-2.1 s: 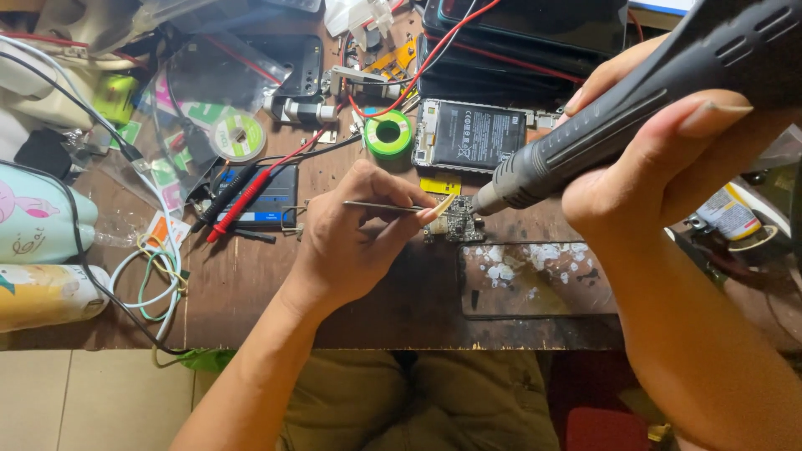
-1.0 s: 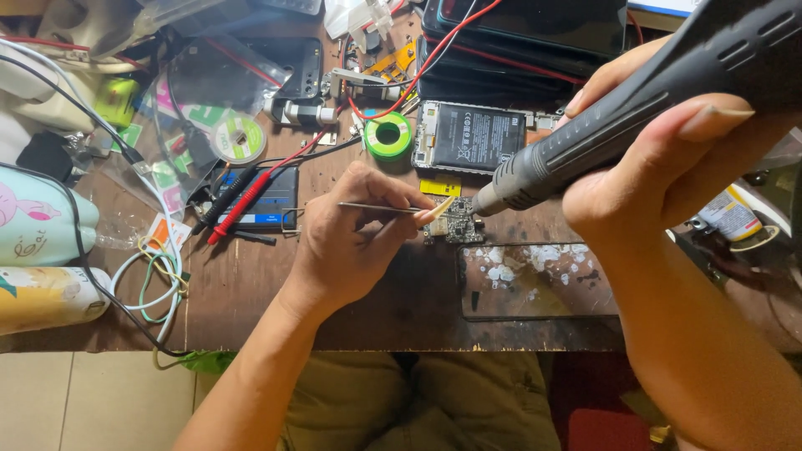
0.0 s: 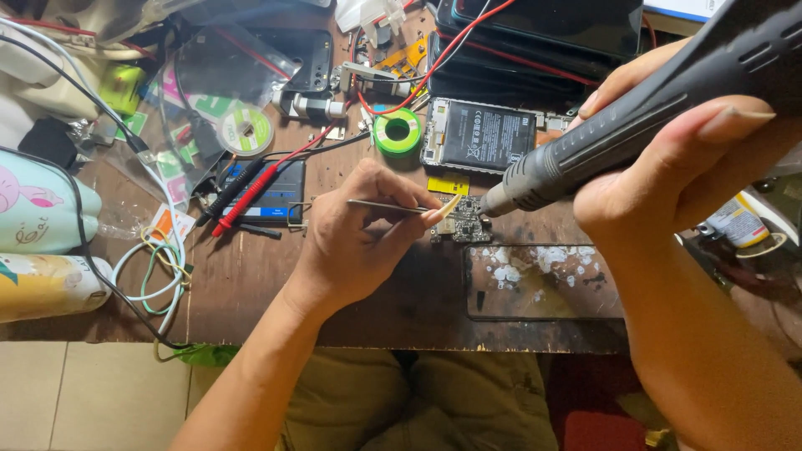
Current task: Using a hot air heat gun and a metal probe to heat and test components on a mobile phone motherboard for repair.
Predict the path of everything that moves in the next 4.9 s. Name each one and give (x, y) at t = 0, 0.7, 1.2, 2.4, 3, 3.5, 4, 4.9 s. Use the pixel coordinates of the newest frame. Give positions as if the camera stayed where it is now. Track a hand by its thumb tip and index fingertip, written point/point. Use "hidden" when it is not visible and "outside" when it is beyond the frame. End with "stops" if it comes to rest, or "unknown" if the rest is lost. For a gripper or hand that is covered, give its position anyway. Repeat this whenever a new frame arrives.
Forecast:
black hot air gun: (643, 116) (629, 118) (622, 121) (610, 128) (614, 123) (633, 118) stops
left hand: (434, 212)/(414, 207) (433, 212)/(407, 207) stops
right hand: (727, 100)/(714, 75) (722, 95)/(686, 111) (706, 67)/(593, 128) (714, 100)/(608, 143) (722, 78)/(595, 128) (723, 92)/(676, 111) (711, 88)/(672, 109) (704, 102)/(689, 135)

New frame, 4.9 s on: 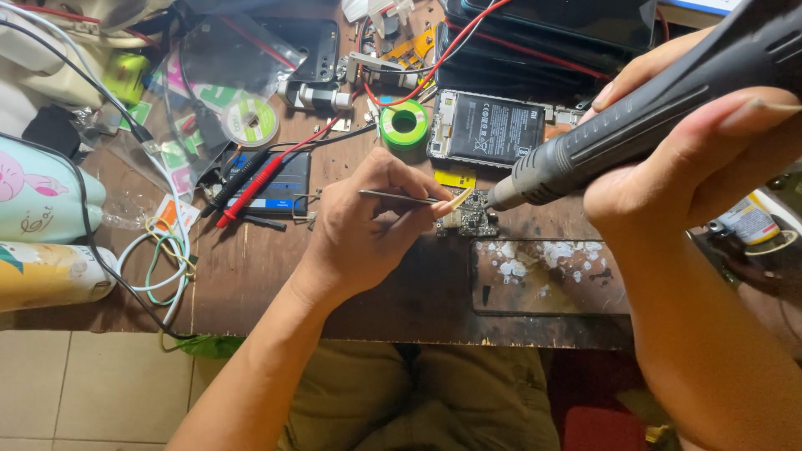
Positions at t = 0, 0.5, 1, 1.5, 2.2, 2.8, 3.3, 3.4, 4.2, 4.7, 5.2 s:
right hand: (720, 97)/(702, 130) (750, 86)/(703, 93) (731, 84)/(671, 131) (742, 88)/(694, 98) (744, 93)/(696, 119) (643, 167)/(595, 125) (662, 97)/(619, 117) (741, 104)/(690, 139) (716, 83)/(681, 138) (661, 89)/(644, 153) (735, 92)/(691, 108)

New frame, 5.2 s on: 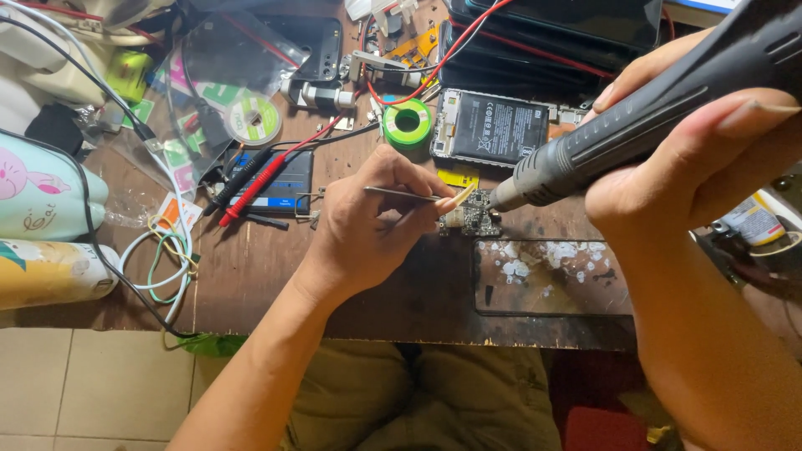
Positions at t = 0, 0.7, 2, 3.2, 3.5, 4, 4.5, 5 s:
right hand: (744, 91)/(698, 108) (649, 128)/(606, 119) (744, 67)/(653, 135) (645, 74)/(607, 104) (754, 68)/(647, 132) (686, 47)/(599, 95) (621, 62)/(603, 101) (634, 79)/(605, 105)

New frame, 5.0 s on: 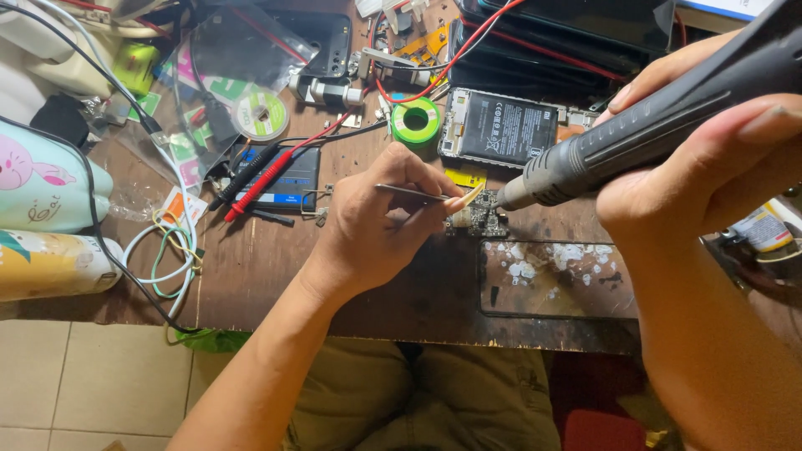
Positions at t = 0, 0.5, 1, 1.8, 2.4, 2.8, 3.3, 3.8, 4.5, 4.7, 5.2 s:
black hot air gun: (662, 118) (668, 115) (683, 113) (671, 113) (675, 113) (673, 113) (667, 113) (673, 112) (675, 112) (676, 112) (666, 112)
right hand: (648, 82)/(617, 107) (713, 66)/(632, 113) (785, 96)/(773, 59) (695, 183)/(647, 123) (738, 103)/(711, 103) (768, 96)/(734, 111) (681, 148)/(701, 175) (768, 98)/(742, 107) (772, 90)/(729, 104) (765, 93)/(743, 101) (638, 167)/(634, 145)

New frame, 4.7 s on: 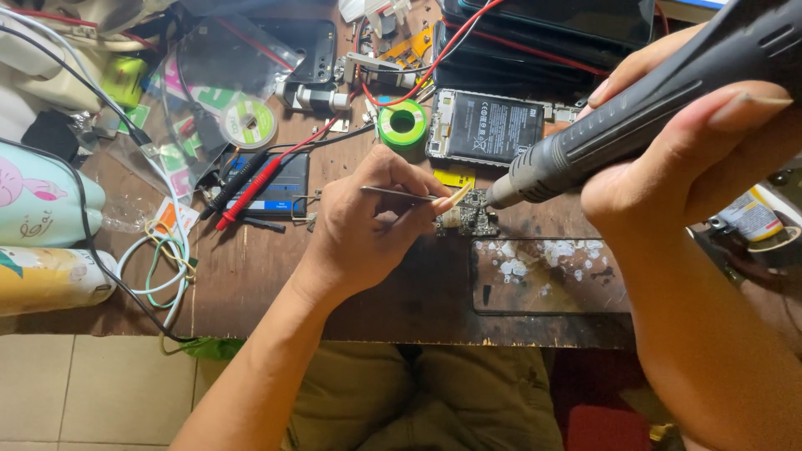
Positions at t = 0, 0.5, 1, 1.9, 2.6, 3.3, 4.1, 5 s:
right hand: (727, 84)/(711, 92) (619, 161)/(616, 138) (685, 72)/(680, 138) (660, 91)/(647, 145) (722, 93)/(710, 104) (728, 91)/(695, 99) (736, 90)/(700, 93) (732, 88)/(690, 100)

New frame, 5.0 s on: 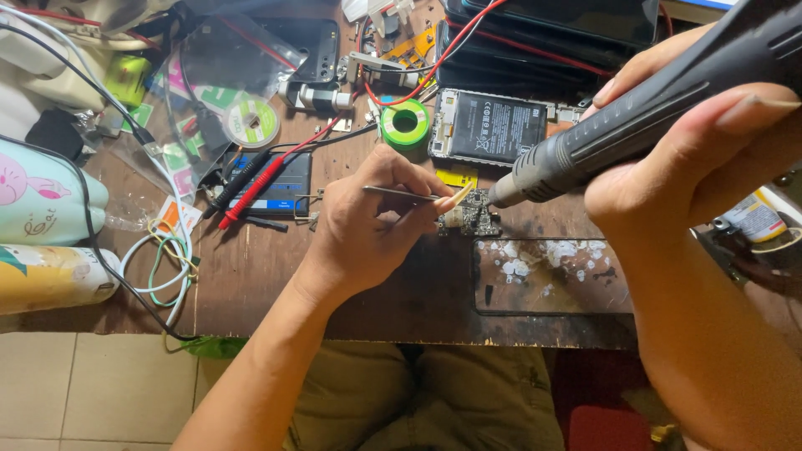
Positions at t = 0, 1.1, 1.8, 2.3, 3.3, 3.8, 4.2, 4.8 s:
right hand: (740, 87)/(696, 100) (695, 90)/(710, 95) (633, 104)/(613, 126) (633, 91)/(627, 120) (664, 208)/(598, 107) (719, 85)/(695, 94) (714, 91)/(683, 131) (645, 181)/(597, 122)

